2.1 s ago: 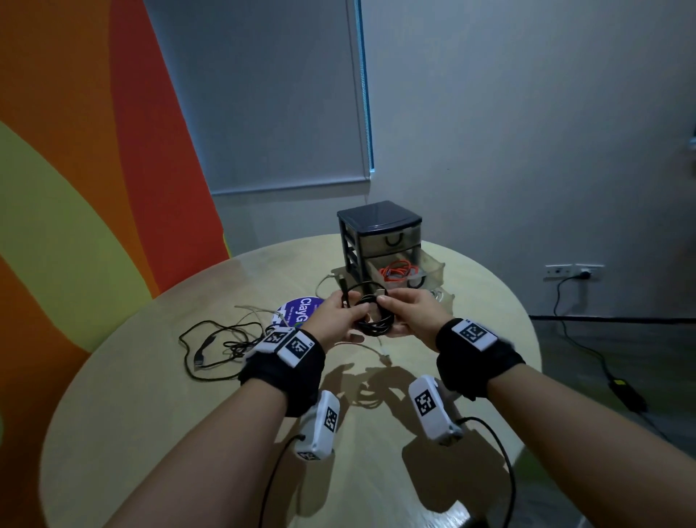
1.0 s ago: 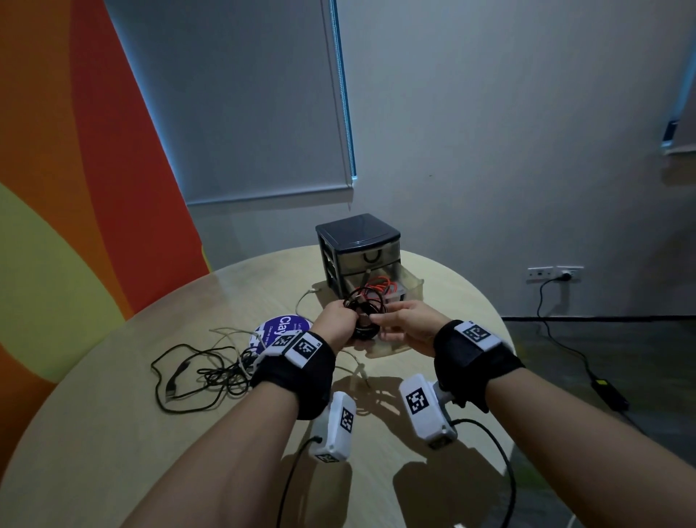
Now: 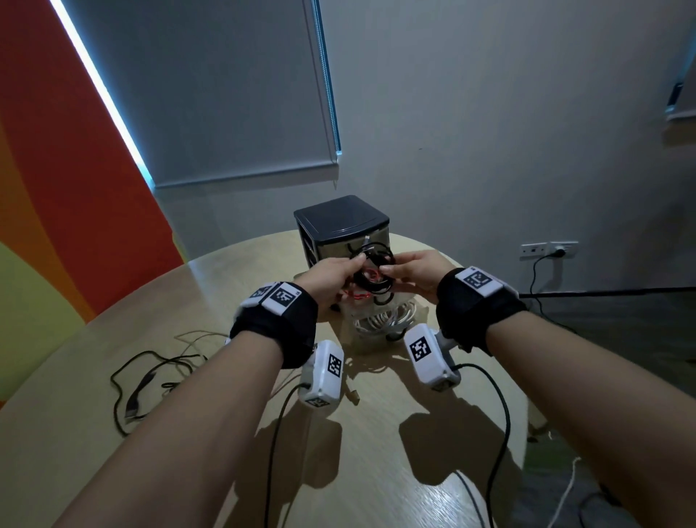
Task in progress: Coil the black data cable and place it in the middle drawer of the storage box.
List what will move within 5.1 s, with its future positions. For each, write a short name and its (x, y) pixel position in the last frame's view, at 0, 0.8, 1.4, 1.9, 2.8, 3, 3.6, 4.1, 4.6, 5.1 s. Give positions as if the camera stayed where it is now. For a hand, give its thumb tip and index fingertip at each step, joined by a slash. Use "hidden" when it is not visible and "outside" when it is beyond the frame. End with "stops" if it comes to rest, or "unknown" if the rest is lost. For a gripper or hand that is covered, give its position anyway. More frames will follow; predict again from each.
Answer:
black data cable: (374, 268) (394, 265) (393, 273) (388, 279) stops
left hand: (365, 256)/(375, 269) (384, 265)/(387, 279) (388, 280)/(378, 276) (385, 279)/(379, 284) (382, 286)/(376, 282) (377, 278)/(377, 278) (378, 267)/(376, 263) (378, 272)/(380, 268) (385, 273)/(383, 273) (380, 267)/(379, 266)
right hand: (382, 274)/(377, 266) (394, 261)/(402, 254) (401, 275)/(398, 265) (400, 274)/(395, 271) (401, 270)/(390, 268) (397, 265)/(389, 262) (395, 262)/(390, 262) (401, 269)/(396, 263) (398, 269)/(395, 266) (396, 272)/(386, 267)

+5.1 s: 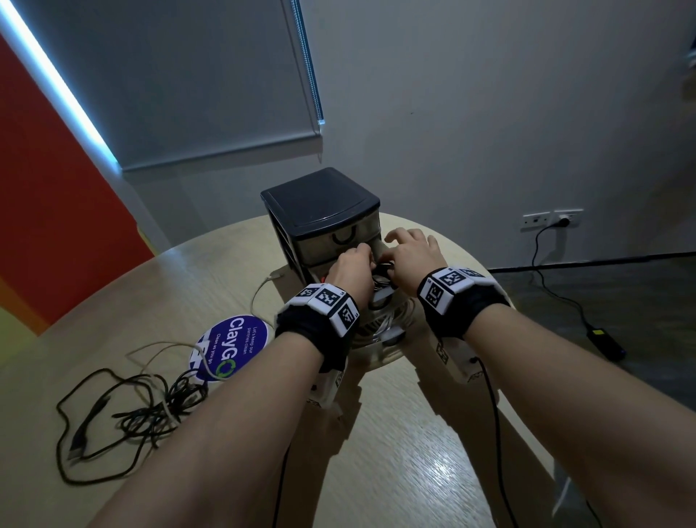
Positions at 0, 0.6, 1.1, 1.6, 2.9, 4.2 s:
left hand: (366, 259)/(366, 258) (363, 258)/(365, 252) (349, 256)/(351, 249) (372, 249)/(362, 243) (363, 261)/(355, 266) (378, 271)/(365, 277)
right hand: (387, 264)/(375, 258) (389, 249)/(379, 246) (401, 243)/(388, 248) (401, 259)/(389, 262) (388, 267)/(385, 260) (389, 269)/(385, 262)

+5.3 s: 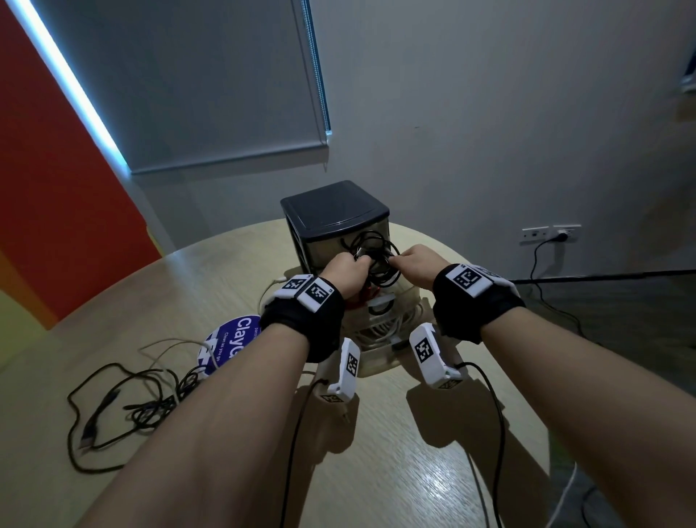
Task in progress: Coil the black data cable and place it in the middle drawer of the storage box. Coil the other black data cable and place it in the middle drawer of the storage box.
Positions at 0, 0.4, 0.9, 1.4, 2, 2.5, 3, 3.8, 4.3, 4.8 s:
black data cable: (375, 257) (384, 265) (385, 265) (391, 276) (398, 281) (391, 282) (382, 276) stops
tangled black USB cable: (155, 409) (155, 409) (155, 409) (155, 409) (155, 409) (155, 409) (155, 409) (155, 468) (83, 513) hidden
left hand: (363, 258)/(364, 277) (369, 267)/(357, 246) (379, 246)/(378, 262) (380, 264)/(375, 273) (385, 264)/(379, 266) (387, 258)/(388, 262) (370, 243)/(372, 246) (185, 375)/(182, 388) (160, 424)/(155, 414) (161, 391)/(155, 411)
right hand: (392, 260)/(405, 273) (392, 257)/(393, 281) (395, 260)/(413, 275) (396, 264)/(396, 259) (404, 261)/(393, 261) (397, 261)/(389, 261) (425, 248)/(400, 247) (288, 354)/(279, 366) (254, 413)/(247, 421) (230, 420)/(216, 395)

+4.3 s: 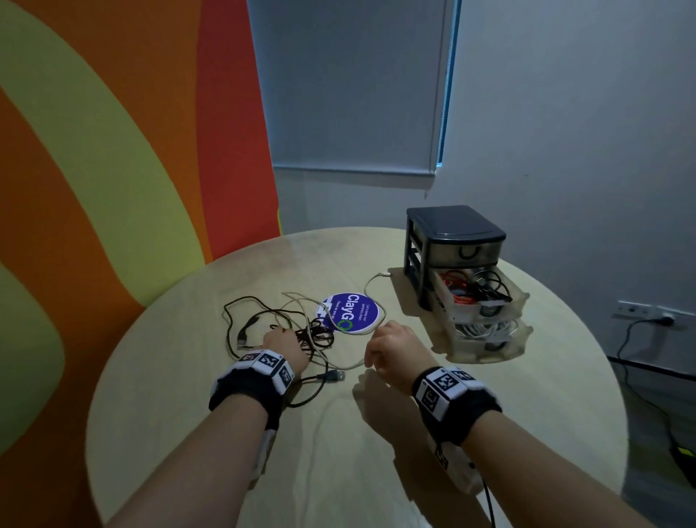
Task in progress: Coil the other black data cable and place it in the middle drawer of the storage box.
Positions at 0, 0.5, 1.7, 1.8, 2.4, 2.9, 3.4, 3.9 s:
black data cable: (246, 323) (250, 328) (341, 210) (348, 197) (399, 247) (375, 266) (411, 258) (435, 290)
tangled black USB cable: (313, 351) (392, 377) stops
left hand: (294, 346)/(289, 339) (310, 319)/(296, 334) (311, 163)/(301, 193) (304, 140)/(302, 174) (335, 226)/(325, 203) (392, 297)/(393, 301) (405, 257)/(395, 233) (410, 313)/(400, 319)
right hand: (372, 356)/(364, 361) (357, 353)/(348, 333) (332, 293)/(358, 257) (334, 296)/(366, 266) (398, 281)/(391, 286) (415, 296)/(400, 300) (430, 245)/(430, 266) (449, 243)/(435, 244)

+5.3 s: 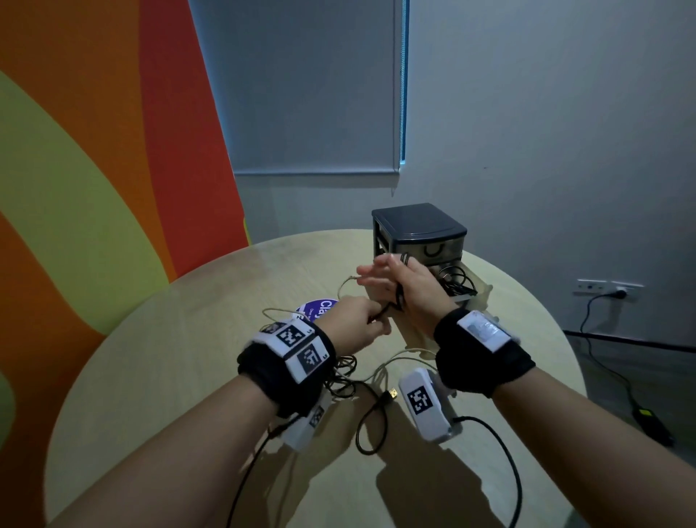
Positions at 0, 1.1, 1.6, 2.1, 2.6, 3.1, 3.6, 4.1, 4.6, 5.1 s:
black data cable: (399, 294) (394, 320) (418, 294) (403, 344) (403, 322) (410, 285) (397, 303) (415, 346) (420, 315) (401, 308)
left hand: (386, 321)/(384, 328) (387, 311)/(383, 307) (352, 275)/(363, 278) (399, 363)/(401, 350) (377, 312)/(375, 307) (396, 322)/(391, 328) (400, 369)/(396, 363) (348, 351)/(364, 345) (366, 282)/(384, 298) (399, 333)/(408, 318)
right hand: (389, 257)/(370, 265) (387, 287)/(432, 311) (432, 253)/(462, 280) (375, 285)/(380, 310) (392, 279)/(416, 313) (421, 241)/(419, 253) (382, 299)/(370, 293) (402, 327)/(405, 350) (433, 266)/(421, 304) (416, 255)/(416, 297)

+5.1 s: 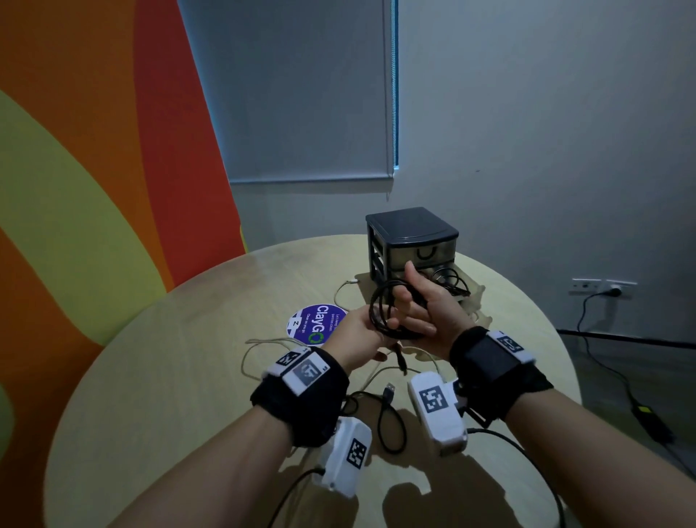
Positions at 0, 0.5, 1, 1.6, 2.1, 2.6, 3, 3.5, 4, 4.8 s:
black data cable: (395, 310) (395, 311) (389, 323) (388, 329) (419, 337) (411, 325) (397, 330) (403, 338) (395, 332) (395, 311)
left hand: (394, 335)/(402, 320) (373, 312)/(380, 302) (365, 313)/(370, 307) (378, 334)/(374, 325) (368, 341)/(372, 348) (362, 294)/(354, 302) (362, 289)/(366, 324) (409, 318)/(402, 337) (403, 314)/(401, 322) (395, 329)/(391, 337)
right hand: (407, 258)/(408, 299) (408, 267)/(388, 298) (375, 303)/(378, 311) (380, 297)/(375, 306) (424, 293)/(423, 323) (425, 282)/(412, 303) (399, 294)/(394, 318) (402, 294)/(398, 319) (397, 333)/(387, 322) (404, 312)/(402, 310)

